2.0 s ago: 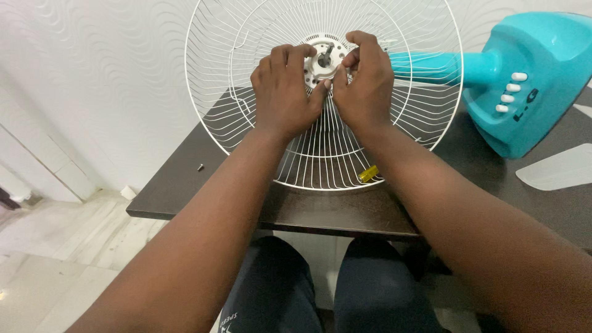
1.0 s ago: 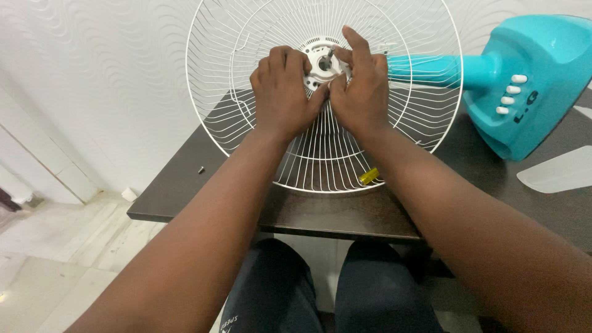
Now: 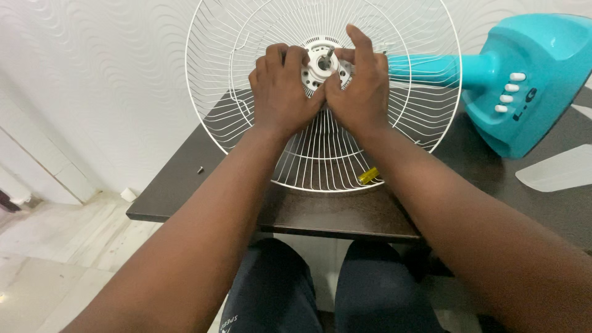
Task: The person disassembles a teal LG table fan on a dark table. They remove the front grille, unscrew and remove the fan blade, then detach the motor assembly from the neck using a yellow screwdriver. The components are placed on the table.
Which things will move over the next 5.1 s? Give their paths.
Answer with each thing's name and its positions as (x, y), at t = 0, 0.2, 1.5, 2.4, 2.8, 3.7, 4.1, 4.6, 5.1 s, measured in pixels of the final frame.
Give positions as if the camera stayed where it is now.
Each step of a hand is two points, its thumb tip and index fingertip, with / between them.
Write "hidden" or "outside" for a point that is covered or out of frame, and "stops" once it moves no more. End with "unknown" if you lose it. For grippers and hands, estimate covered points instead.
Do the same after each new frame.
left hand: (326, 82)/(302, 61) (325, 84)/(304, 71) (329, 79)/(304, 52) (326, 60)/(318, 55) (328, 59)/(320, 57) (332, 61)/(324, 52) (331, 61)/(324, 55) (330, 64)/(323, 61) (325, 65)/(319, 66)
right hand: (336, 76)/(351, 26) (336, 77)/(347, 31) (343, 69)/(356, 26) (433, 14)/(441, 3) (426, 20)/(438, 37) (431, 23)/(434, 41) (433, 23)/(434, 41) (442, 16)/(431, 41) (464, 10)/(447, 27)

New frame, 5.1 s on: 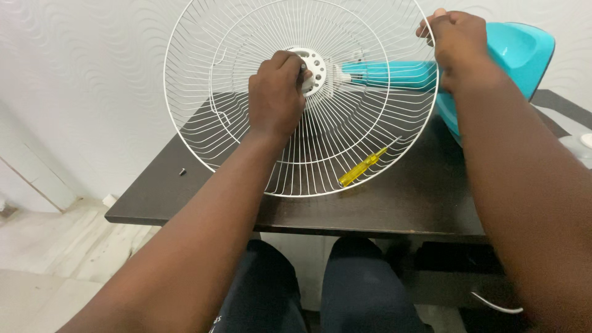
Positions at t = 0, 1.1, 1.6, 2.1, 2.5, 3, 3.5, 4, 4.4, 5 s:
white wire fan grille: (301, 74) (294, 72) (284, 69) (292, 72) (293, 73) (295, 75) (298, 77) (300, 90) stops
white plastic lock nut: (304, 74) (293, 74) (284, 70) (291, 73) (291, 73) (291, 76) (292, 75) (290, 84) stops
teal fan base with neck: (504, 65) (495, 71) (522, 66) (486, 74) (478, 74) (476, 78) (478, 71) stops
white fan motor: (311, 73) (302, 72) (293, 68) (300, 73) (300, 73) (300, 75) (304, 77) (312, 74) (306, 73) (306, 74)
left hand: (307, 70)/(300, 71) (291, 72)/(288, 70) (283, 68)/(278, 69) (291, 71)/(286, 70) (287, 71)/(286, 70) (291, 73)/(289, 75) (298, 78)/(293, 78) (312, 95)/(293, 93) (304, 95)/(287, 97) (305, 92)/(289, 96)
right hand: (437, 17)/(422, 33) (401, 94)/(402, 66) (437, 85)/(425, 51) (397, 92)/(394, 71) (393, 68)/(395, 59) (332, 94)/(328, 100) (336, 95)/(331, 101) (341, 93)/(335, 100) stops

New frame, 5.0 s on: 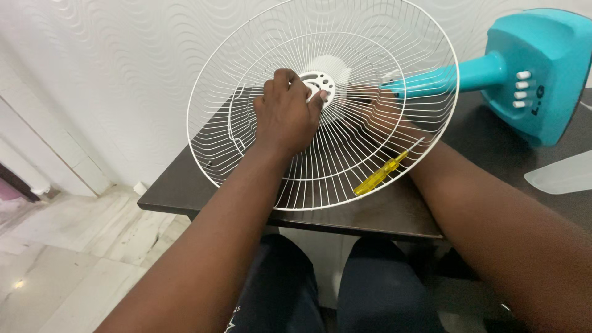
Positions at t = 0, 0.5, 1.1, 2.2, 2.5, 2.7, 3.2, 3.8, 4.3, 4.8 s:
white plastic lock nut: (312, 90) (315, 87) (314, 80) (315, 76) (317, 80) (317, 83) (317, 84) (317, 85) (318, 85) (322, 86)
teal fan base with neck: (515, 75) (511, 74) (516, 76) (539, 74) stops
white fan motor: (325, 77) (329, 78) (328, 90) (326, 83) (327, 86) stops
left hand: (323, 96)/(307, 99) (327, 93)/(310, 93) (325, 85)/(307, 89) (329, 86)/(313, 84) (331, 89)/(316, 86) (331, 93)/(318, 90) stops
right hand: (363, 95)/(354, 105) (376, 85)/(365, 96) (379, 85)/(365, 98) (479, 69)/(404, 99) (493, 69)/(409, 100) (486, 74)/(410, 101) (474, 70)/(411, 98) (463, 77)/(411, 100) (449, 94)/(415, 99) (451, 92)/(415, 101)

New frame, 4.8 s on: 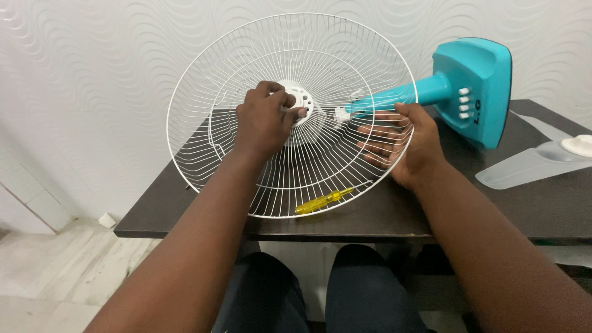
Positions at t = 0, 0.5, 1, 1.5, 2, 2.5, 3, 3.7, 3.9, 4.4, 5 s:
white wire fan grille: (292, 110) (294, 111) (291, 108) (282, 111) (282, 111) (281, 110) (284, 110) (283, 109) (282, 108) (285, 107) (301, 93)
white plastic lock nut: (293, 103) (295, 103) (320, 96) (341, 109) (346, 119) (352, 114) (450, 100) (589, 147) outside (587, 185) (587, 185)
left hand: (306, 111)/(292, 106) (300, 112)/(292, 106) (319, 111)/(319, 103) (330, 123)/(338, 110) (335, 129)/(340, 121) (315, 115)/(304, 95) (318, 110)/(313, 102) (318, 107)/(312, 101) (318, 108)/(312, 101) (320, 107)/(315, 101) (331, 91)/(330, 80)
right hand: (401, 104)/(374, 113) (398, 105)/(380, 112) (395, 94)/(412, 71) (346, 131)/(349, 93) (350, 133)/(366, 114) (360, 111)/(370, 109) (463, 101)/(470, 100) outside outside outside (393, 122)/(375, 123)

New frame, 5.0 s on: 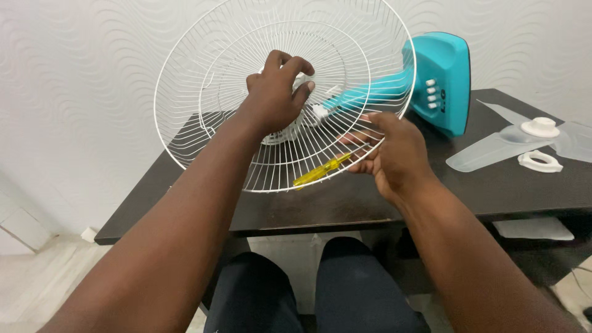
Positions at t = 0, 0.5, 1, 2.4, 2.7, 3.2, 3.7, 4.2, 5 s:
white wire fan grille: (283, 85) (304, 63) (394, 17) (557, 12) (555, 10) (571, 51) (527, 87) (526, 102) (507, 101)
yellow screwdriver: (324, 169) (367, 149) (412, 51) (342, 81) (320, 80) (300, 78) (300, 78) (317, 77) (321, 83)
teal fan base with neck: (424, 83) (424, 83) (424, 83) (409, 76) (385, 72) (368, 71) (364, 76) (371, 75) (369, 72)
white fan motor: (282, 120) (282, 120) (282, 120) (266, 90) (239, 93) (215, 95) (210, 103) (223, 110) (224, 108)
left hand: (313, 83)/(312, 73) (357, 159)/(344, 151) (370, 74)/(372, 71) (335, 116)/(325, 85) (314, 113)/(305, 84) (297, 114)/(289, 78) (307, 111)/(289, 72) (317, 86)/(305, 82) (319, 93)/(311, 76)
right hand: (372, 110)/(356, 113) (403, 103)/(392, 101) (518, 77)/(499, 71) outside outside outside outside outside outside

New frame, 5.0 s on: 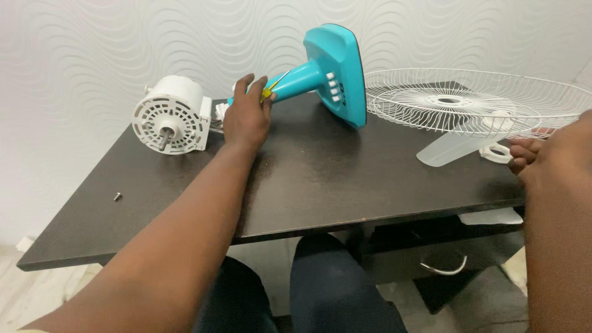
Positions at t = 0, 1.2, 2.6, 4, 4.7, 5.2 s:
white wire fan grille: (453, 101) (405, 116) stops
yellow screwdriver: (272, 88) (266, 96) (260, 132) (248, 135) (241, 123) (234, 124)
teal fan base with neck: (323, 76) (316, 75) (315, 96) stops
white fan motor: (172, 117) (177, 123) (183, 129) (190, 122) (190, 120) (183, 121)
left hand: (274, 97)/(266, 80) (267, 105)/(259, 95) (173, 120)/(169, 102) (160, 137)/(151, 127) (172, 143)/(161, 139) (175, 132)/(155, 142)
right hand: (566, 131)/(530, 145) (315, 84)/(323, 83) (248, 122)/(256, 129) (242, 147)/(240, 138) (220, 142)/(216, 102) (222, 144)/(212, 103)

